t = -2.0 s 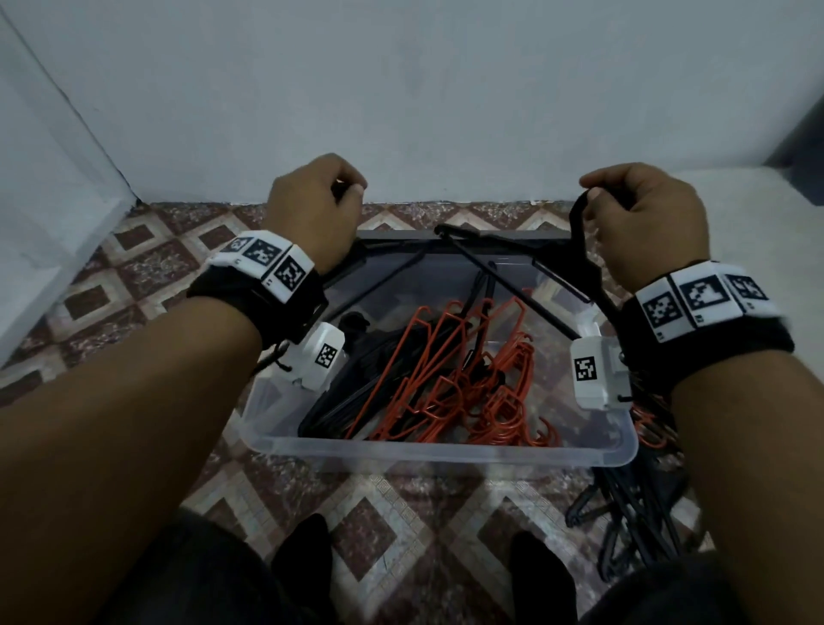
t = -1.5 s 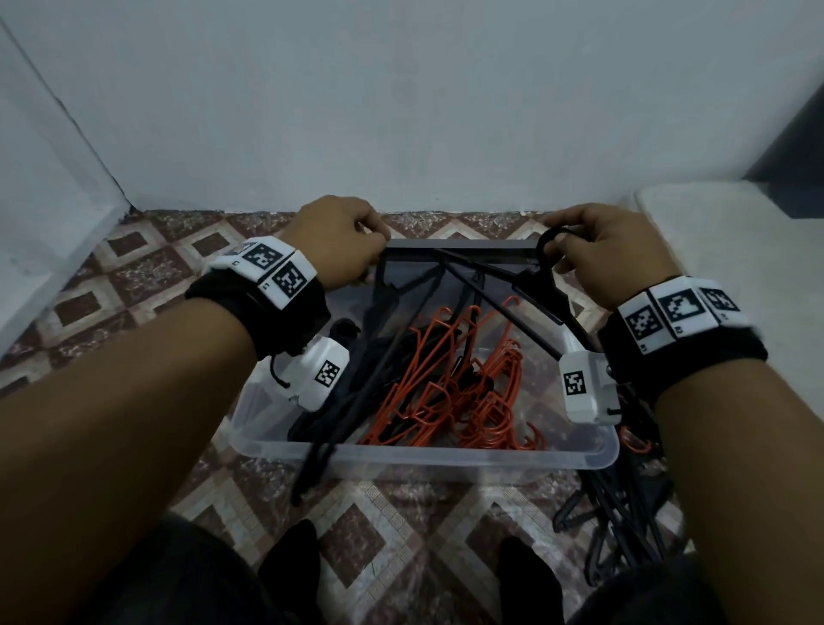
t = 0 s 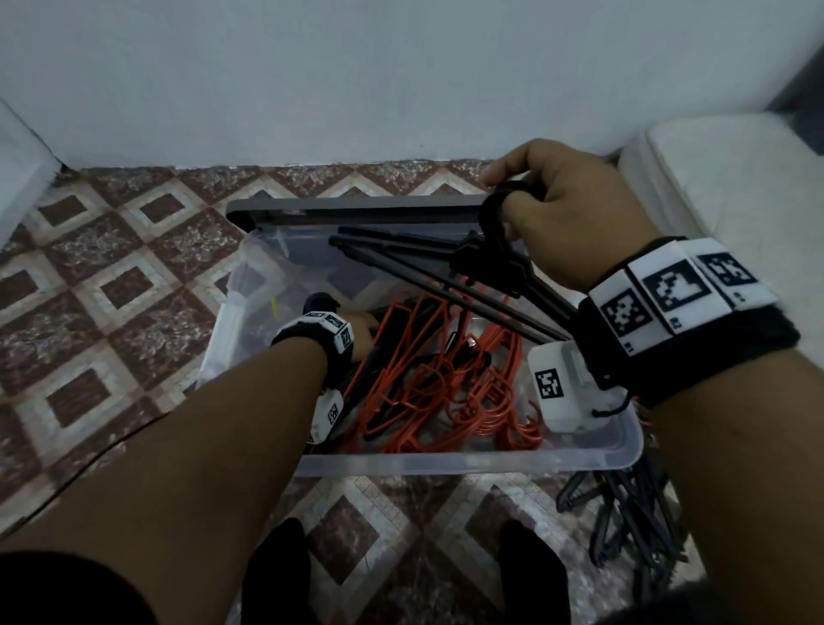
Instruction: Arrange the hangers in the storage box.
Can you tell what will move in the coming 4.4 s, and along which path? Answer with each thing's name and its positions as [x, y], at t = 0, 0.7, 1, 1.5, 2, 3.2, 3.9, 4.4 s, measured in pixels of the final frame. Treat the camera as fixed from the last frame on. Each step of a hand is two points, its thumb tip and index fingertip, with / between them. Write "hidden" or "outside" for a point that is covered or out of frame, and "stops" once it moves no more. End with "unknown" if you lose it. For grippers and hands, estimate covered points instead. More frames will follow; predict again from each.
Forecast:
bunch of black hangers: [492, 273] [577, 257] [568, 261] [521, 335] [514, 330] [639, 230] [650, 236] [547, 280]
black plastic hanger: hidden [330, 306] [322, 307] [411, 390] hidden hidden hidden hidden
black plastic hanger: hidden hidden hidden hidden hidden [467, 299] [320, 245] [422, 253]
left hand: [371, 344]/[373, 335] [335, 233]/[351, 230] [317, 196]/[337, 203] [436, 249]/[439, 246] [392, 252]/[396, 264] [470, 274]/[458, 292] [203, 97]/[239, 135] [217, 85]/[286, 114]
right hand: [511, 191]/[487, 180] [618, 159]/[588, 141] [600, 179]/[574, 159] [499, 217]/[492, 227] [530, 250]/[509, 234] [761, 108]/[719, 91] [727, 147]/[685, 122] [566, 129]/[553, 147]

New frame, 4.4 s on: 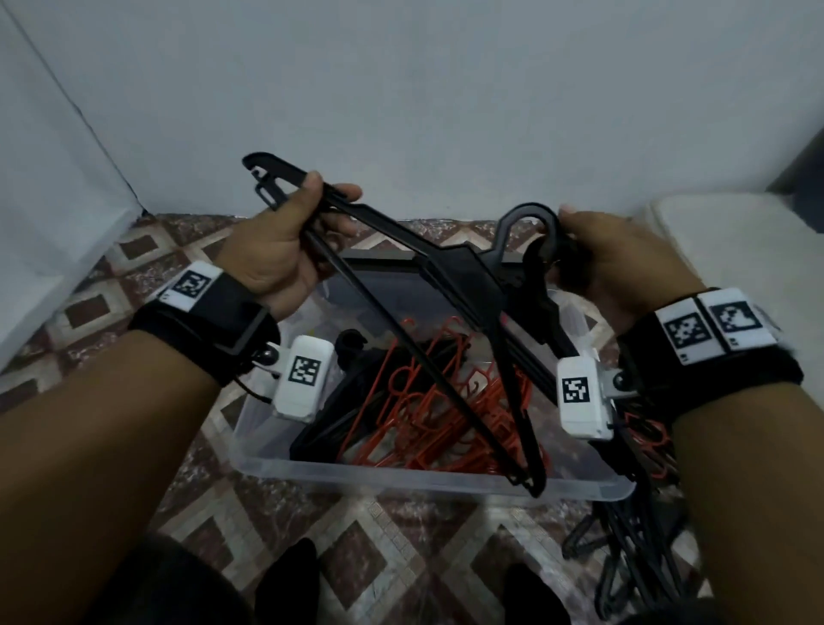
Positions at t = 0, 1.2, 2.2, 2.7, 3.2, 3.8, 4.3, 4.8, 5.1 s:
bunch of black hangers: [541, 322] [438, 286] [347, 299] [374, 345] [377, 370] hidden hidden hidden hidden
red plastic hanger: hidden hidden hidden hidden [412, 387] [420, 321] [434, 297] [526, 324] [529, 320]
left hand: [315, 178]/[357, 197] [376, 281]/[382, 269] [298, 304]/[292, 312] [342, 368]/[336, 370] [343, 391]/[324, 383] [421, 294]/[400, 317] [414, 284]/[419, 297] [413, 392]/[394, 390] [429, 344]/[410, 344]
right hand: [554, 214]/[544, 225] [499, 241]/[505, 199] [389, 379]/[382, 357] [426, 372]/[433, 377] [439, 348]/[433, 349] [440, 252]/[424, 211] [532, 274]/[524, 284] [544, 265]/[548, 275] [555, 259]/[558, 274]

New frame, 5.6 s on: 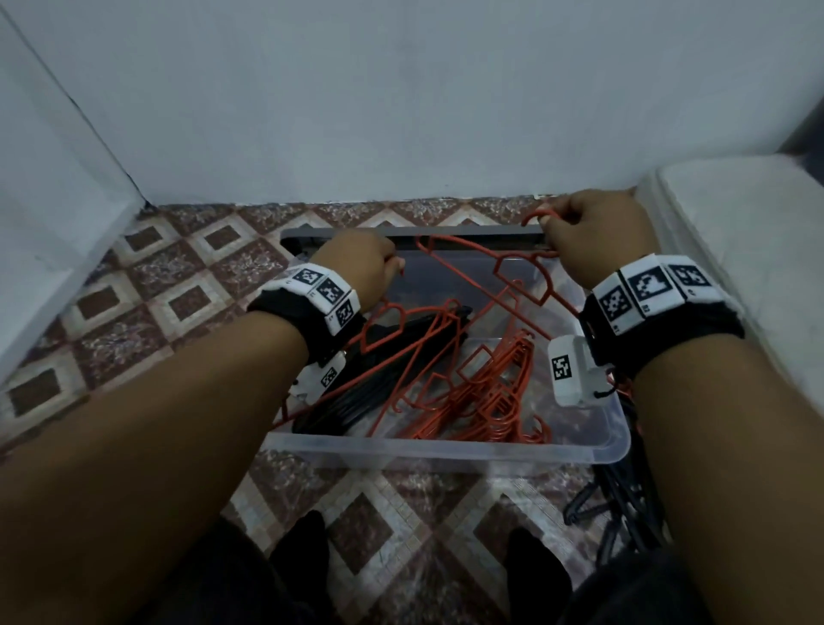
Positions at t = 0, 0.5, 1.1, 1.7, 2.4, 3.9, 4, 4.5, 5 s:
red plastic hanger: [515, 281] [517, 279] [509, 317] [500, 304] [546, 284] [541, 290] [549, 286] [571, 273] [554, 286]
red plastic hanger: [380, 341] [388, 329] [469, 337] hidden hidden hidden hidden hidden hidden
red plastic hanger: hidden [421, 361] [421, 361] [421, 361] [423, 308] hidden hidden hidden hidden
red plastic hanger: hidden hidden hidden hidden [472, 339] hidden [473, 331] [459, 331] [400, 258]
left hand: [401, 258]/[387, 271] [403, 251]/[394, 263] [461, 251]/[469, 250] [421, 318]/[407, 321] [412, 257]/[406, 269] [459, 342]/[462, 316] [450, 359]/[455, 329] [443, 329]/[433, 330] [371, 261]/[368, 287]
right hand: [546, 212]/[543, 222] [544, 207]/[538, 209] [477, 250]/[466, 231] [506, 235]/[494, 226] [561, 214]/[537, 217] [549, 217]/[552, 210] [560, 212]/[562, 207] [601, 188]/[601, 187] [552, 194]/[548, 204]

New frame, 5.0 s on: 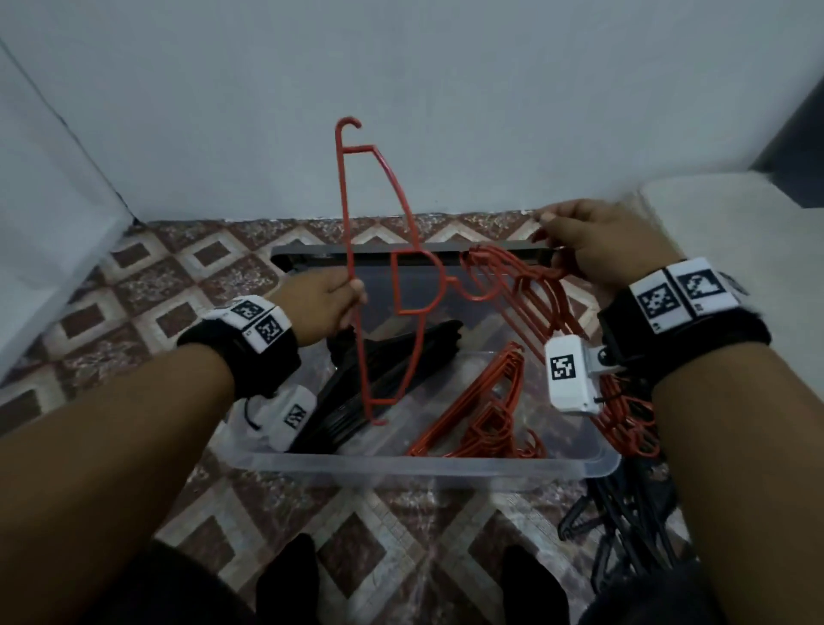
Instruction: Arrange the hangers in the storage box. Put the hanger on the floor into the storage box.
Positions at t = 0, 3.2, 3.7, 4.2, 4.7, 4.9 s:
red plastic hanger: [541, 303] [480, 418] [476, 416] [480, 416] hidden hidden
stack of red hangers: [487, 415] [483, 418] [480, 419] [483, 419] [535, 417] [535, 417]
left hand: [361, 279]/[359, 305] [497, 391]/[489, 377] [437, 429]/[413, 437] [452, 412]/[431, 401] [639, 361]/[633, 355] [755, 458]/[745, 454]
right hand: [537, 214]/[532, 223] [521, 353]/[529, 357] [529, 348]/[530, 361] [510, 353]/[510, 356] [760, 298]/[744, 309] [799, 430]/[797, 448]

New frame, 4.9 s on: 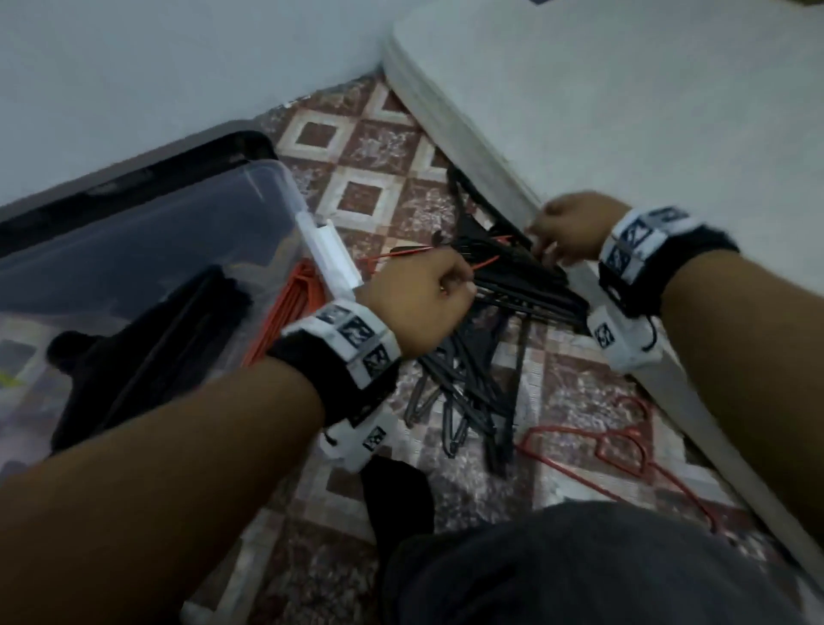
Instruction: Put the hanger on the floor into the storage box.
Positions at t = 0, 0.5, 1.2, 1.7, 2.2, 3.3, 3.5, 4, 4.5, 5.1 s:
red plastic hanger: [618, 461] [571, 450] [586, 393] [505, 323] [496, 334] [485, 357] [481, 358] [509, 405] [529, 421] [532, 273]
bundle of dark plastic hangers: [466, 374] [466, 374] [466, 374] [466, 374] [460, 377] [463, 369] [465, 366] [498, 393] [536, 400] [528, 245]
left hand: [473, 284]/[472, 282] [464, 402]/[465, 367] [461, 416]/[472, 382] [442, 398]/[434, 377] [446, 361]/[427, 328] [477, 374]/[462, 389] [477, 382]/[460, 396] [495, 441]/[479, 436] [481, 444]/[477, 423] [454, 339]/[448, 304]
right hand: [528, 232]/[532, 251] [574, 407]/[576, 390] [562, 386]/[566, 385] [459, 323]/[445, 313] [513, 366]/[536, 379] [494, 375]/[493, 380] [494, 383]/[487, 383] [549, 356]/[542, 376] [569, 363]/[538, 388] [617, 167]/[559, 197]

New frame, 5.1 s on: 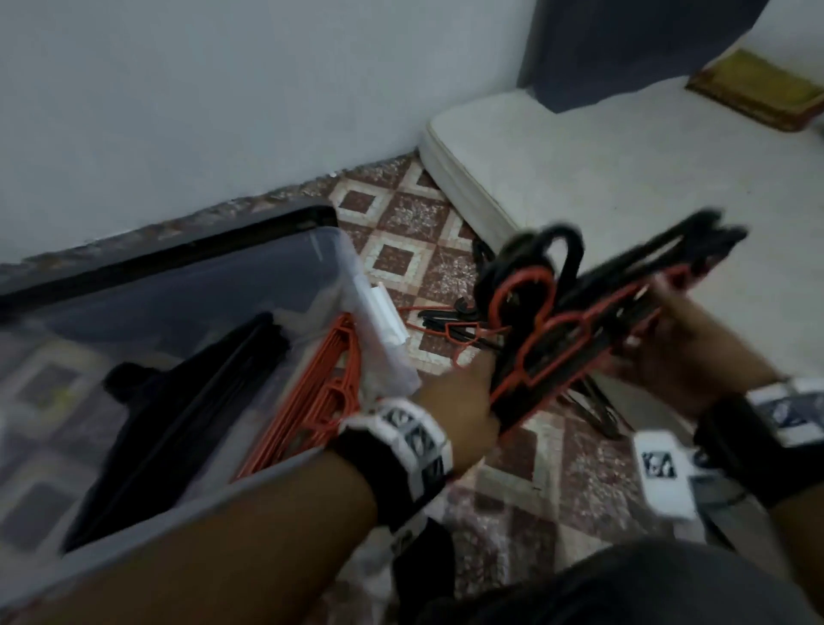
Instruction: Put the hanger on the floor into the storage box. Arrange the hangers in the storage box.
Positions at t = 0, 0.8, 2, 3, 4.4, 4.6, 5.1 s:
red plastic hanger: [566, 345] [177, 371] [309, 392] [309, 392] hidden hidden hidden
bundle of dark plastic hangers: [566, 322] [155, 375] [205, 433] stops
black plastic hanger: hidden hidden [188, 268] [214, 258] [203, 303] [188, 338] [193, 331]
black plastic hanger: hidden hidden hidden [208, 384] [160, 398] [135, 357] hidden
left hand: [505, 400]/[500, 369] [118, 413]/[113, 400] [90, 318]/[81, 337] [199, 385]/[181, 398] [88, 306]/[102, 300] [83, 283]/[107, 272] [139, 395]/[129, 402]
right hand: [650, 273]/[600, 289] [224, 288]/[245, 306] [172, 208]/[181, 211] [192, 199]/[196, 198] [141, 249]/[165, 251] [130, 276]/[149, 280] [140, 261]/[117, 251]

